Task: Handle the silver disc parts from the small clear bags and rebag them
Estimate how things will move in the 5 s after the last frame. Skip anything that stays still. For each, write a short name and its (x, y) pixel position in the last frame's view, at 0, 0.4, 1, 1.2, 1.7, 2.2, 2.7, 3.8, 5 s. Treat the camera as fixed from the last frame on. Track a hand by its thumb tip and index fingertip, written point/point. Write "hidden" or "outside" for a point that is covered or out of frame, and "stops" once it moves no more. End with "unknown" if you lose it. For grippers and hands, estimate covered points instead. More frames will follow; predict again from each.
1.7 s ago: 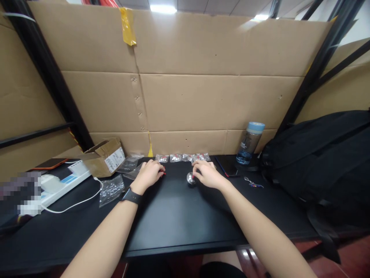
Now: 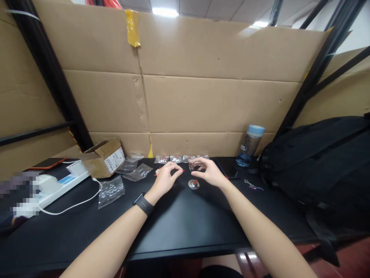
silver disc: (194, 184) (194, 184) (194, 184) (194, 184) (194, 184) (194, 184) (193, 185) (190, 167) (189, 168)
silver disc: (192, 165) (184, 169) (183, 171) (182, 188) (182, 189) (182, 189) (182, 189) (179, 169) (189, 169)
small red plastic pin: (182, 171) (181, 169) (184, 171) (184, 184) (185, 186) (185, 186) (185, 186) hidden hidden
small red plastic pin: hidden hidden hidden hidden (163, 170) (173, 172) (178, 180) stops
left hand: (181, 171)/(182, 172) (182, 171)/(182, 172) (176, 163)/(178, 166) (168, 162)/(169, 164) (160, 177)/(163, 177) (174, 174)/(176, 175) (168, 177)/(173, 175) (179, 165)/(178, 166) (131, 182)/(140, 171)
right hand: (193, 174)/(191, 164) (183, 178)/(184, 168) (186, 172)/(186, 176) (185, 178)/(187, 183) (204, 172)/(201, 168) (210, 173)/(207, 169) (197, 186)/(192, 185) (190, 167)/(190, 168) (190, 171)/(187, 163)

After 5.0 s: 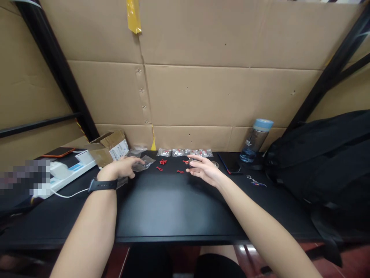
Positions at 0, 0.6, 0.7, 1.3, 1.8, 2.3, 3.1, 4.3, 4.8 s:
silver disc: (190, 161) (202, 157) (205, 156) (207, 177) (197, 176) (196, 174) hidden hidden hidden
silver disc: (190, 162) (201, 158) (205, 158) (205, 179) (195, 178) (194, 177) hidden hidden hidden
small clear zip bag: (143, 163) (185, 163) (191, 173) (195, 170) (191, 169) (191, 171) (192, 171) (189, 169) (181, 156)
left hand: (134, 172)/(143, 162) (186, 170)/(185, 171) (194, 181)/(194, 178) (194, 191)/(200, 184) (193, 193)/(200, 185) (193, 191)/(199, 185) (185, 172)/(186, 170) (189, 173)/(189, 170) (177, 155)/(176, 154)
right hand: (191, 164)/(189, 156) (202, 155)/(202, 148) (202, 156)/(203, 149) (207, 185)/(206, 179) (200, 183)/(199, 177) (194, 176)/(197, 167) (196, 178)/(194, 170) (195, 172)/(190, 168) (192, 162)/(190, 157)

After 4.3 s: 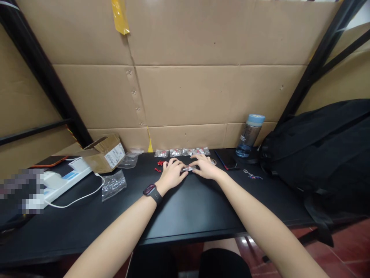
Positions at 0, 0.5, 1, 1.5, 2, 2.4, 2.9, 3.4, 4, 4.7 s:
silver disc: hidden hidden (212, 160) (208, 159) (183, 161) (182, 160) (182, 161) (189, 173) (188, 176) (188, 176)
silver disc: hidden hidden hidden hidden hidden hidden hidden hidden (210, 161) (184, 161)
small clear zip bag: (187, 168) (178, 156) (168, 152) (160, 153) stops
small red plastic pin: hidden (178, 171) (178, 171) (182, 172) (181, 161) (181, 161) (182, 161) (191, 171) (189, 174) hidden
small red plastic pin: hidden hidden hidden hidden hidden hidden hidden hidden (160, 167) (181, 163)
left hand: (187, 172)/(187, 169) (174, 155)/(173, 155) (169, 155)/(169, 150) (181, 170)/(180, 173) (183, 163)/(185, 164) (183, 161)/(184, 163) (181, 163)/(181, 165) (163, 161)/(168, 161) (159, 169)/(159, 171) (182, 165)/(183, 166)
right hand: (193, 171)/(188, 167) (189, 162)/(187, 157) (211, 165)/(207, 157) (209, 162)/(206, 158) (185, 168)/(183, 156) (185, 168)/(184, 155) (186, 161)/(185, 164) (190, 168)/(192, 172) (211, 165)/(208, 161) (184, 169)/(183, 157)

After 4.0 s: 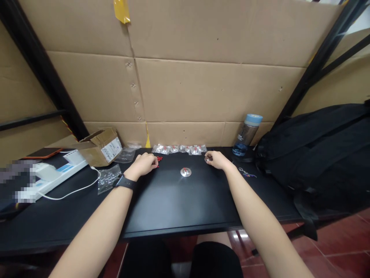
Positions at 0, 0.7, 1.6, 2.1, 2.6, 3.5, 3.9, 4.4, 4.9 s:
silver disc: (186, 172) (186, 172) (186, 172) (186, 172) (186, 172) (186, 173) (181, 161) (181, 158) (188, 163)
silver disc: (208, 158) (181, 157) (180, 159) (182, 161) (186, 161) (198, 172) (191, 161) (184, 158) (189, 163)
small red plastic pin: (157, 162) (179, 159) (178, 159) (181, 161) (185, 162) (199, 169) (194, 164) (188, 156) hidden
left hand: (157, 165)/(156, 167) (179, 161)/(180, 162) (177, 160)/(178, 161) (179, 161)/(179, 162) (178, 159)/(181, 156) (187, 170)/(188, 174) (181, 160)/(182, 164) (180, 159)/(181, 160) (176, 160)/(178, 159)
right hand: (209, 162)/(205, 159) (182, 165)/(181, 154) (179, 166)/(183, 162) (182, 162)/(182, 164) (189, 163)/(191, 165) (202, 170)/(201, 172) (193, 159)/(194, 162) (183, 158)/(185, 158) (185, 169)/(183, 161)

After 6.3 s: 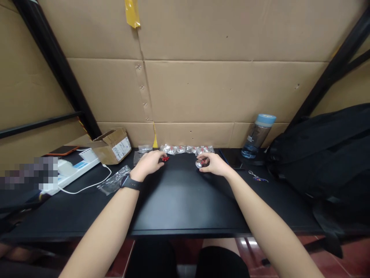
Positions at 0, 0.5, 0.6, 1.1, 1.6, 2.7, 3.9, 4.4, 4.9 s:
silver disc: (201, 163) (201, 163) (201, 163) (201, 162) (206, 160) (193, 171) hidden hidden hidden
silver disc: (202, 162) (203, 162) (203, 162) (203, 161) (208, 159) (195, 170) hidden hidden hidden
small clear zip bag: (140, 158) (146, 158) (146, 158) (146, 156) (192, 165) (187, 167) (193, 167) (191, 161) (191, 165)
left hand: (162, 162)/(166, 157) (145, 161)/(146, 156) (147, 161)/(147, 156) (148, 159)/(145, 158) (196, 177)/(197, 174) (194, 186)/(200, 179) (183, 170)/(191, 165) (185, 161)/(185, 167) (185, 164)/(187, 164)
right hand: (201, 170)/(197, 159) (201, 171)/(198, 162) (201, 171)/(198, 162) (201, 170)/(198, 161) (206, 166)/(203, 160) (197, 175)/(195, 170) (199, 163)/(195, 159) (197, 163)/(199, 165) (200, 167)/(192, 166)

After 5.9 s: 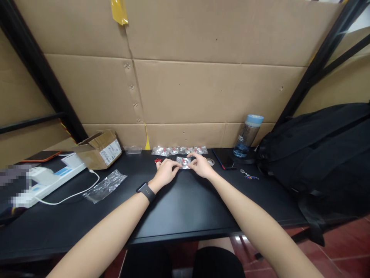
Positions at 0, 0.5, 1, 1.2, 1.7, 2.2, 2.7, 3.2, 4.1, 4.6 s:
silver disc: hidden hidden (208, 161) (207, 161) (189, 160) (182, 161) stops
small red plastic pin: hidden hidden (158, 161) (158, 161) (179, 163) (179, 161) stops
left hand: (179, 166)/(182, 168) (172, 163)/(176, 156) (159, 162)/(160, 162) (160, 160)/(160, 162) (183, 166)/(178, 165) (183, 162)/(182, 161) stops
right hand: (189, 166)/(188, 159) (201, 165)/(200, 156) (208, 166)/(207, 160) (207, 167)/(206, 161) (188, 166)/(187, 156) (183, 168)/(183, 156) (183, 169)/(182, 157) (182, 166)/(184, 161) (183, 166)/(185, 158) (183, 165)/(183, 156)

